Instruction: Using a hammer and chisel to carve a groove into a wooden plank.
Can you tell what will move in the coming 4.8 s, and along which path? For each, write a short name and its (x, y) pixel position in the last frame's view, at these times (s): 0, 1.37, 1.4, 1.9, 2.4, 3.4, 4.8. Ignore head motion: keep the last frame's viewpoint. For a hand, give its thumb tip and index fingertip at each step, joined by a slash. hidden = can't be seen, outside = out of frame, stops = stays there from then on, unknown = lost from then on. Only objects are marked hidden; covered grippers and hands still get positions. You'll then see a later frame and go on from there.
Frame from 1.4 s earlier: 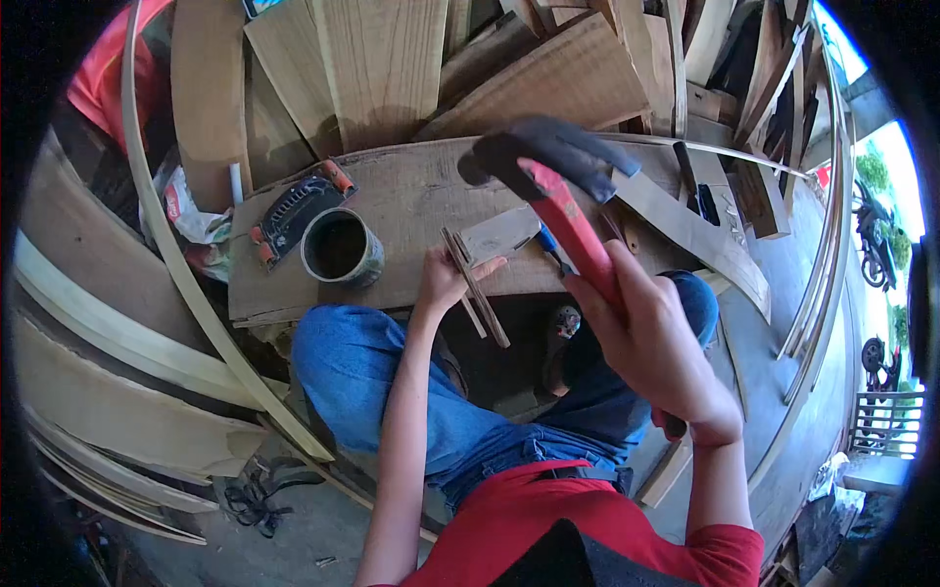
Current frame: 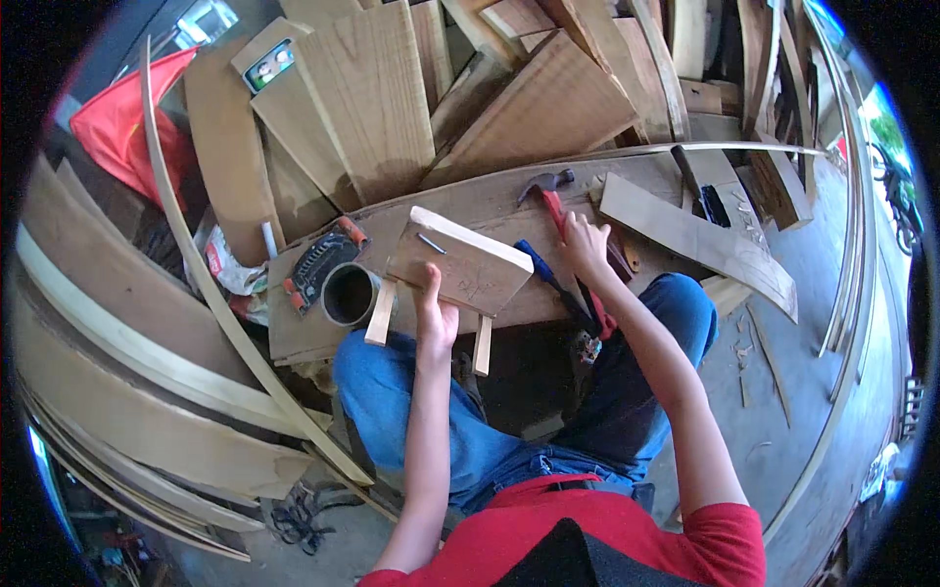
wooden block with two attached slats: (455, 267) (500, 259) (503, 264) (498, 289) (483, 282) (498, 259) (483, 260)
left hand: (431, 268)/(425, 250) (481, 272)/(444, 243) (484, 273)/(438, 241) (470, 281)/(444, 262) (462, 261)/(450, 246) (410, 280)/(412, 268) (435, 269)/(443, 261)
right hand: (566, 237)/(572, 225) (517, 239)/(517, 249) (521, 236)/(514, 254) (518, 260)/(499, 284) (513, 256)/(498, 283) (521, 251)/(533, 236) (504, 266)/(516, 246)

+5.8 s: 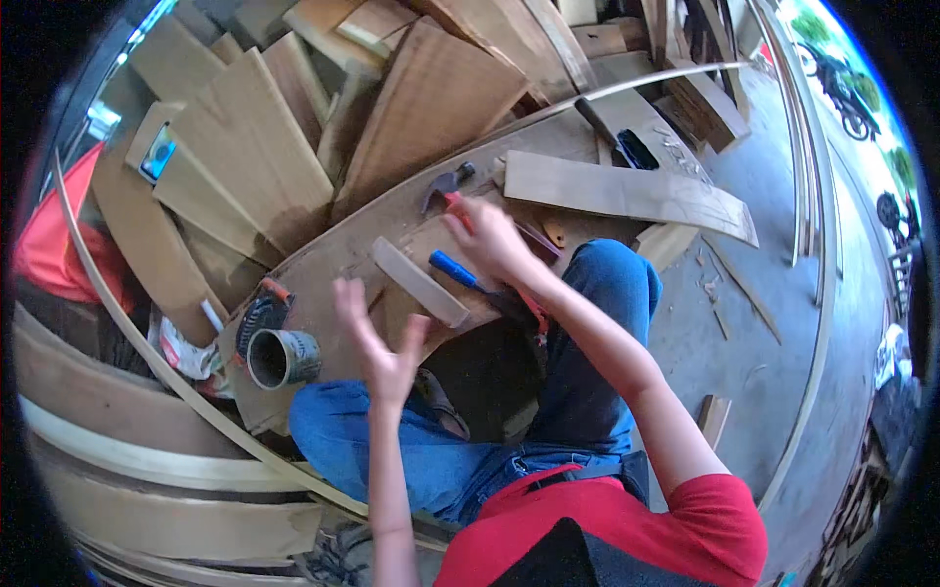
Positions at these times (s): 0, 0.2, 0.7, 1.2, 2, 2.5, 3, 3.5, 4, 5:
wooden block with two attached slats: (419, 285) (419, 285) (419, 285) (419, 285) (419, 285) (399, 288) (367, 277) (351, 281) (339, 289) (339, 289)
thin flat wooden strip: hidden hidden hidden hidden (603, 274) (536, 259) (470, 299) (455, 307) stops
left hand: (423, 318)/(356, 285) (471, 329)/(462, 279) (443, 320)/(445, 287) (454, 325)/(454, 296) (458, 325)/(453, 293) (439, 309)/(393, 267) (357, 317)/(344, 273) (341, 312)/(326, 278) (456, 330)/(437, 298) (453, 328)/(443, 322)
right hand: (447, 220)/(457, 212) (521, 216)/(534, 206) (602, 222)/(611, 226) (605, 218)/(604, 222) (605, 297)/(623, 305) (631, 296)/(620, 311) (563, 314)/(559, 329) (574, 325)/(565, 333) (496, 288)/(495, 282) (402, 332)/(409, 323)

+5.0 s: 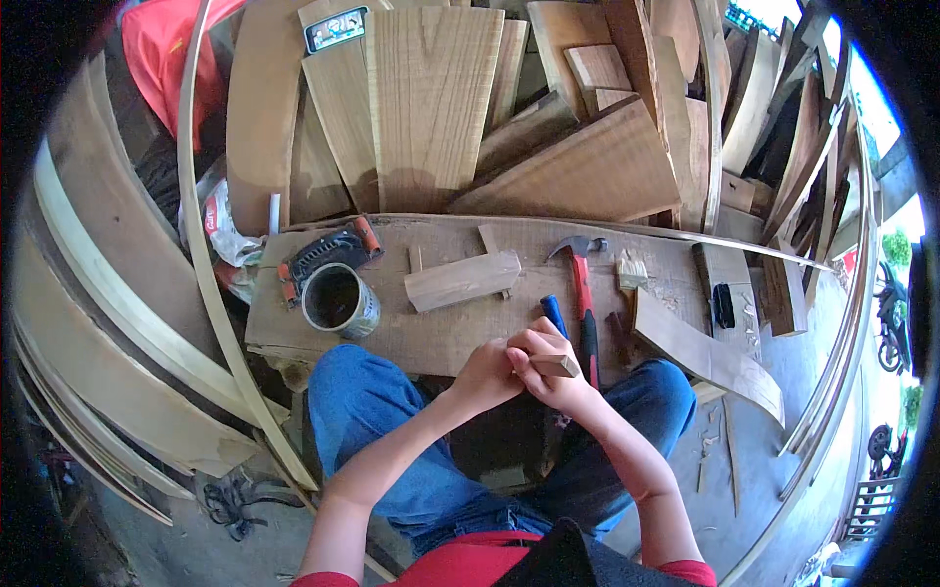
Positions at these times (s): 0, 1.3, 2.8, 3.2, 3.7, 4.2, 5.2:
wooden block with two attached slats: (461, 280) (461, 280) (461, 280) (461, 280) (480, 275) (472, 270) (472, 270)
thin flat wooden strip: (549, 364) (552, 364) (549, 345) (606, 249) (582, 235) (568, 291) (532, 267)
left hand: (532, 374)/(525, 363) (529, 370)/(524, 361) (521, 361)/(524, 333) (444, 297)/(426, 257) (463, 290)/(453, 261) (426, 263)/(427, 248) (482, 295)/(480, 299)
right hand: (508, 357)/(515, 352) (508, 358)/(516, 350) (533, 335)/(536, 334) (668, 265)/(645, 260) (651, 262)/(615, 248) (636, 267)/(612, 273) (618, 263)/(599, 262)

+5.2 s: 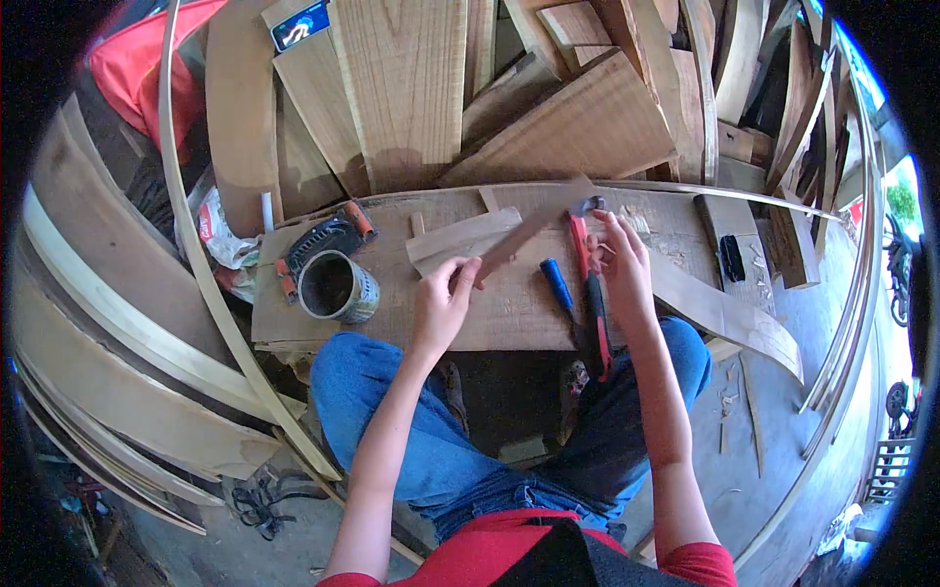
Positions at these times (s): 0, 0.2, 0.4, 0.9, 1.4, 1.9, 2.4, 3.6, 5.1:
thin flat wooden strip: (526, 230) (504, 218) (516, 236) (519, 268) (527, 303) (521, 313) (503, 309) (491, 309) (459, 356)
blue-handled chisel: (564, 299) (564, 299) (551, 273) (563, 305) (575, 320) (583, 337) (580, 380) (609, 367) (536, 358)
left hand: (477, 264)/(477, 269) (477, 265)/(470, 266) (488, 276)/(469, 263) (490, 292)/(476, 278) (501, 324)/(495, 308) (462, 343)/(455, 336) (441, 335)/(431, 327) (433, 328)/(417, 315) (372, 326)/(387, 317)
right hand: (614, 218)/(596, 219) (587, 234)/(578, 231) (541, 279)/(557, 260) (553, 282)/(558, 281) (557, 306)/(565, 306) (557, 313)/(569, 335) (558, 366)/(573, 385) (608, 339)/(613, 365) (519, 362)/(534, 370)

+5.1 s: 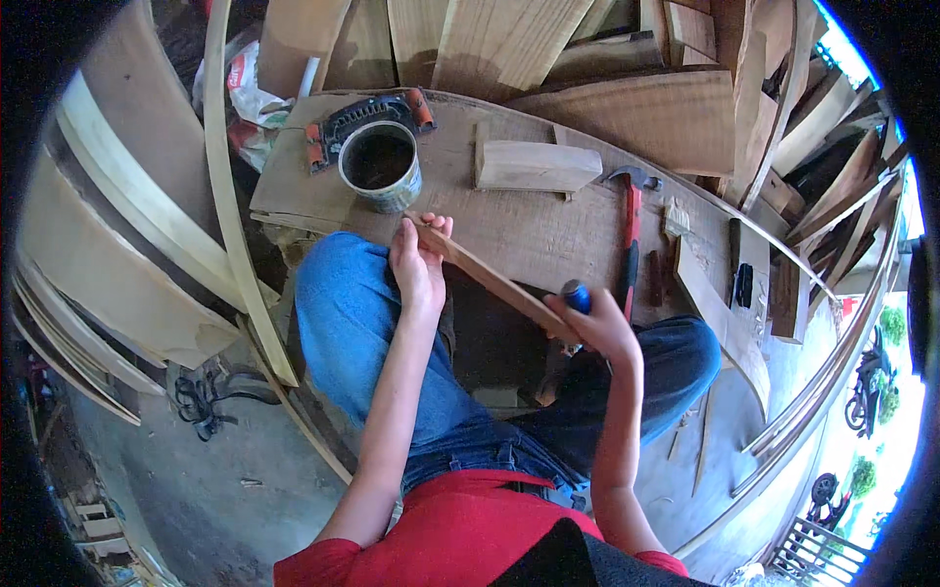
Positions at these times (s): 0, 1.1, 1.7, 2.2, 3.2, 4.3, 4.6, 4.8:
wooden block with two attached slats: (536, 166) (547, 178) (556, 202) (588, 216) (573, 205) (533, 231) (545, 228) (540, 213)
thin flat wooden strip: (492, 279) (657, 283) (671, 297) (677, 302) (679, 292) (660, 256) stops
blue-handled chisel: (574, 304) (714, 383) (706, 395) (703, 399) (708, 399) (681, 381) stops
left hand: (405, 220)/(422, 216) (523, 199)/(506, 168) (532, 234)/(525, 198) (650, 122)/(664, 61) (540, 223)/(544, 183) (488, 236)/(532, 218) (531, 245)/(544, 209) (527, 174)/(519, 166)
right hand: (553, 303)/(561, 316) (730, 363)/(723, 366) (739, 376)/(730, 381) (734, 380)/(727, 383) (734, 381)/(727, 381) (690, 355)/(681, 351) stops

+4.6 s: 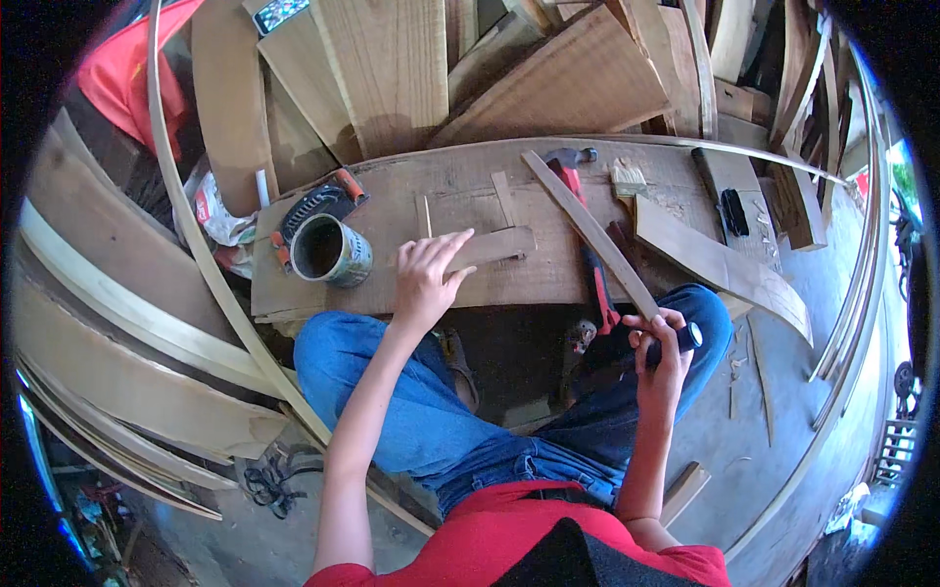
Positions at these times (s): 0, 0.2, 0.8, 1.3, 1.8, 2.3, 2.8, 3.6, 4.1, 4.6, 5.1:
wooden block with two attached slats: (482, 248) (478, 235) (485, 236) (485, 237) (475, 235) (468, 209) (440, 189) stops
thin flat wooden strip: (592, 235) (595, 233) (512, 152) (496, 159) (489, 157) (553, 208) (515, 262) (500, 284) stops
blue-handled chisel: (665, 349) (671, 346) (573, 258) (538, 248) (530, 246) (616, 328) (617, 339) (598, 297) (571, 327) (554, 313) (519, 304)
left hand: (473, 269)/(468, 233) (447, 207)/(446, 200) (432, 197)/(437, 196) (438, 201)/(436, 200) (417, 203)/(416, 196) (448, 233)/(431, 202) (432, 227)/(403, 199) (425, 304)/(419, 293) (499, 333)/(482, 294) (510, 338)/(490, 295) (516, 355)/(491, 307)
right hand: (662, 318)/(654, 316) (666, 315)/(656, 312) (558, 232)/(558, 228) (530, 216)/(535, 218) (521, 213)/(524, 218) (606, 303)/(607, 296) (610, 317)/(603, 310) (586, 265)/(585, 254) (565, 322)/(567, 337) (547, 303)/(546, 315) (509, 291)/(508, 302)

